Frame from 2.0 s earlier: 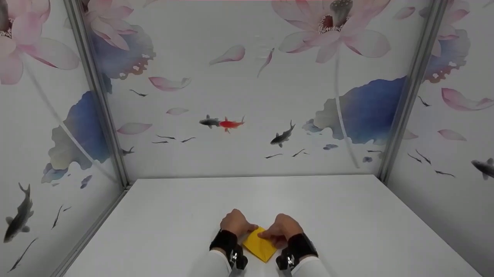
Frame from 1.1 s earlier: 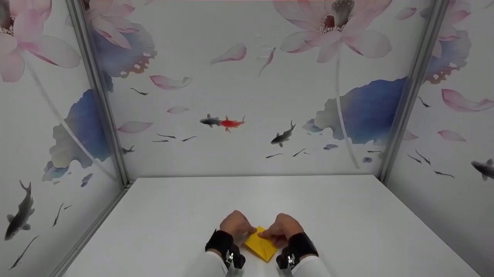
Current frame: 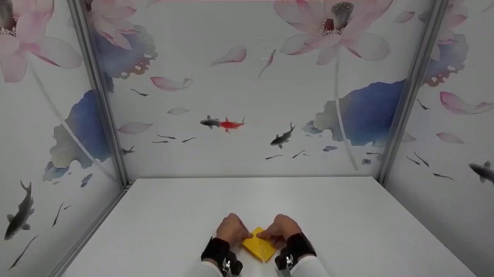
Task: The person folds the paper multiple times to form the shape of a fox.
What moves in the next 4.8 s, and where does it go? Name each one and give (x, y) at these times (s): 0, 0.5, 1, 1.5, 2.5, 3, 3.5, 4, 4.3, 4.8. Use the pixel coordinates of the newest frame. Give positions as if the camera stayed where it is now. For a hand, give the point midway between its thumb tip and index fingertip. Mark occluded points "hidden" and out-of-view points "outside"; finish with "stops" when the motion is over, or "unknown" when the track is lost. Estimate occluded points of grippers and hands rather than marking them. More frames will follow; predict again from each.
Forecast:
left hand: (252, 234) (241, 238) (241, 236) (241, 241) (256, 226) (255, 228) (245, 238) (240, 242) (242, 242) (249, 238)

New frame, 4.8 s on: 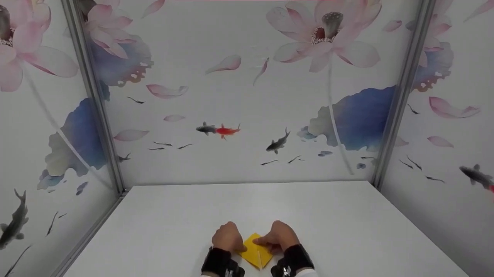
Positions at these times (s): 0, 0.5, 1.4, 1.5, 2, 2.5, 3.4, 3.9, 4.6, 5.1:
folded yellow paper: (257, 252) (256, 245) (254, 240) (254, 239) (254, 230) (255, 234) (256, 238) stops
left hand: (245, 244) (243, 240) (239, 238) (239, 239) (243, 229) (243, 232) (255, 248) stops
right hand: (266, 241) (272, 242) (274, 234) (275, 234) (272, 229) (271, 234) (272, 238) (267, 247) (271, 244) (277, 240)

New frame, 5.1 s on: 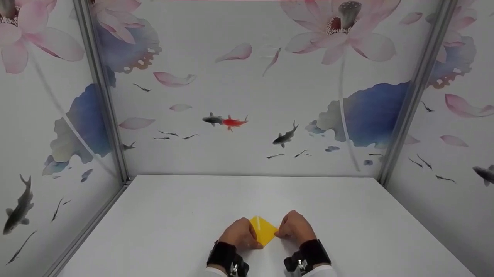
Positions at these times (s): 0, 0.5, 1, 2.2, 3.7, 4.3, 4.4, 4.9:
left hand: (261, 243) (261, 243) (261, 244) (259, 241) (241, 226) (247, 235) (245, 233) (238, 229)
right hand: (282, 234) (288, 229) (271, 236) (270, 242) stops

